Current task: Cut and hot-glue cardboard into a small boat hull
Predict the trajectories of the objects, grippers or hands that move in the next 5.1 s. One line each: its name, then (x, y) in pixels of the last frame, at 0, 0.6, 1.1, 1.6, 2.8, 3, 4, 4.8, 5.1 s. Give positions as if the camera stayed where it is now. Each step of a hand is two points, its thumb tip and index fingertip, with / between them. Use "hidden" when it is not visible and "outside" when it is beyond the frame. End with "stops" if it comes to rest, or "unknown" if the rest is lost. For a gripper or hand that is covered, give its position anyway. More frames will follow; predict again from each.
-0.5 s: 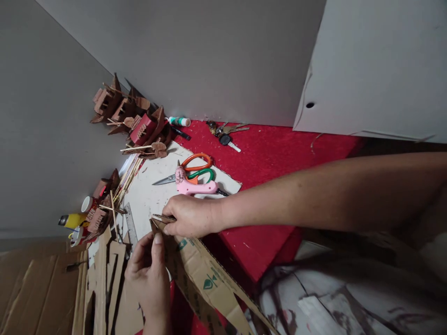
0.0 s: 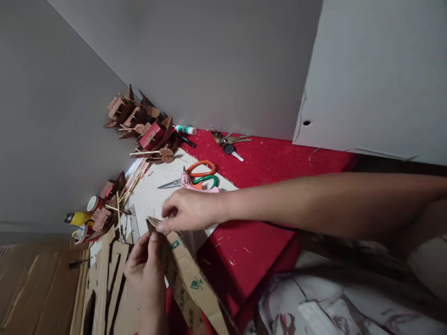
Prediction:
cardboard boat hull cutout: (189, 277) (170, 288) (158, 315) (131, 329) (173, 304) (175, 304) (172, 305) stops
pink hot glue gun: (194, 186) (188, 195) (187, 182) (169, 231) (161, 261) (167, 262) (161, 252) (165, 255) (166, 261)
left hand: (154, 234)/(152, 234) (141, 244)/(142, 241) (136, 263)/(140, 255) (107, 304)/(98, 293) (137, 265)/(131, 256) (136, 263)/(131, 255) (138, 265)/(135, 258) (137, 266)/(134, 259) (136, 266)/(132, 260)
right hand: (158, 229)/(170, 226) (201, 198)/(185, 187) (176, 200)/(184, 200) (154, 259)/(144, 242) (156, 274)/(169, 262) (165, 273)/(174, 263) (161, 264)/(173, 259) (164, 265)/(179, 257) (168, 267)/(180, 263)

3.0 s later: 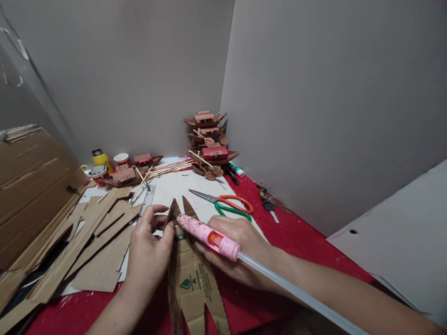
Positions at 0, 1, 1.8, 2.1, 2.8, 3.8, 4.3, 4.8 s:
cardboard boat hull cutout: (192, 274) (189, 274) (189, 273) (188, 271) (187, 269) (187, 271) (189, 276) (182, 268)
pink hot glue gun: (210, 237) (216, 227) (217, 231) (216, 236) (217, 243) (214, 237) (217, 229) (235, 215)
right hand: (200, 245)/(210, 244) (205, 235)/(217, 239) (206, 238)/(219, 242) (208, 242)/(220, 247) (208, 252)/(217, 252) (205, 244)/(212, 243) (205, 239)/(220, 242) unknown

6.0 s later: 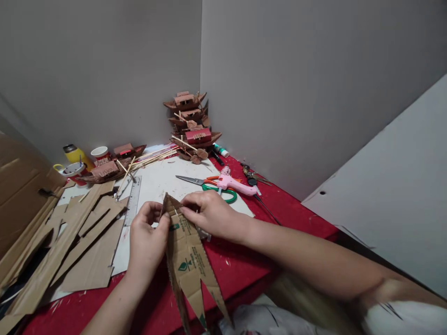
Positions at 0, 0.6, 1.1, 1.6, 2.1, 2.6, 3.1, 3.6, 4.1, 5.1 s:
cardboard boat hull cutout: (187, 259) (191, 257) (195, 262) (193, 264) (193, 263) (196, 263) (198, 263) (197, 262) (196, 265) (201, 268)
left hand: (169, 213)/(166, 211) (175, 212)/(168, 210) (181, 215)/(174, 213) (180, 216)/(172, 214) (179, 218)/(173, 215) (180, 215)/(175, 214) (182, 216)/(175, 215) (182, 215)/(176, 215) (182, 215)/(175, 215) (180, 212)/(178, 218)
right hand: (183, 209)/(181, 215) (184, 207)/(191, 215) (194, 218)/(197, 223) (191, 219)/(189, 222) (195, 218)/(192, 223) (189, 212)/(191, 216) (189, 214)/(195, 215) (189, 214)/(195, 217) (187, 216)/(193, 221) (191, 217)/(194, 226)

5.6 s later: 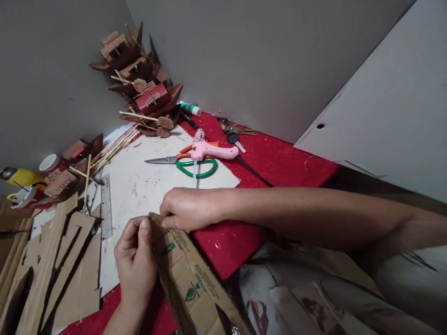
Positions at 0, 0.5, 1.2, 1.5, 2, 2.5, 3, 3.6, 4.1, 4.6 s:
cardboard boat hull cutout: (187, 279) (187, 281) (188, 286) (191, 289) (191, 290) (184, 280) (183, 271) (183, 273) (183, 275) (184, 277)
left hand: (150, 221)/(155, 228) (144, 218)/(153, 224) (148, 220)/(157, 226) (150, 222)/(156, 224) (149, 219)/(156, 231) (147, 212)/(176, 214) (146, 213)/(150, 212) (150, 221)/(146, 218) (150, 220)/(149, 219) (154, 220)/(151, 219)
right hand: (165, 225)/(173, 231) (162, 232)/(179, 229) (160, 219)/(163, 224) (159, 223)/(164, 225) (159, 220)/(155, 223) (158, 208)/(158, 210) (163, 199)/(163, 204) (161, 209)/(149, 197) (160, 211)/(152, 206) (163, 209)/(160, 213)

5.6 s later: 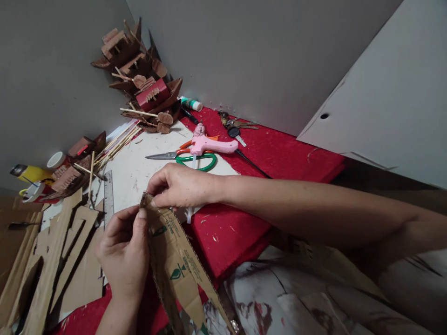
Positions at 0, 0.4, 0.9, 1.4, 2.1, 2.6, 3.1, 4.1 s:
cardboard boat hull cutout: (177, 265) (175, 259) (155, 260) (155, 263) (161, 263) (163, 266) (156, 262) (168, 254)
left hand: (144, 211)/(141, 208) (125, 205)/(142, 202) (129, 203)/(152, 201) (133, 204)/(150, 197) (142, 206)/(155, 199) (140, 205)/(149, 198) (128, 202)/(142, 199) unknown
right hand: (156, 203)/(149, 206) (158, 197)/(152, 200) (156, 199)/(151, 200) (152, 208)/(147, 206) (157, 211)/(152, 207) (155, 215)/(150, 211) (148, 204)/(144, 203) (148, 195)/(152, 203)

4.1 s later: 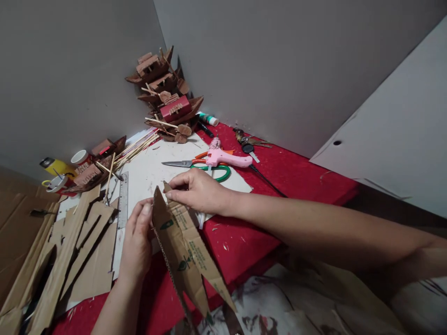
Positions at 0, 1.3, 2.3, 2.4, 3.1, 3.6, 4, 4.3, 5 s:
cardboard boat hull cutout: (183, 253) (197, 271) (189, 277) (186, 276) (189, 282) (182, 276) (183, 270) (178, 270) (184, 290)
right hand: (168, 196)/(171, 204) (177, 212)/(182, 215) (185, 219)/(188, 223) (185, 219)/(187, 224) (187, 235)/(190, 238) (179, 221)/(187, 224) (183, 213)/(182, 217) (186, 219)/(187, 224) (184, 234)/(183, 233)

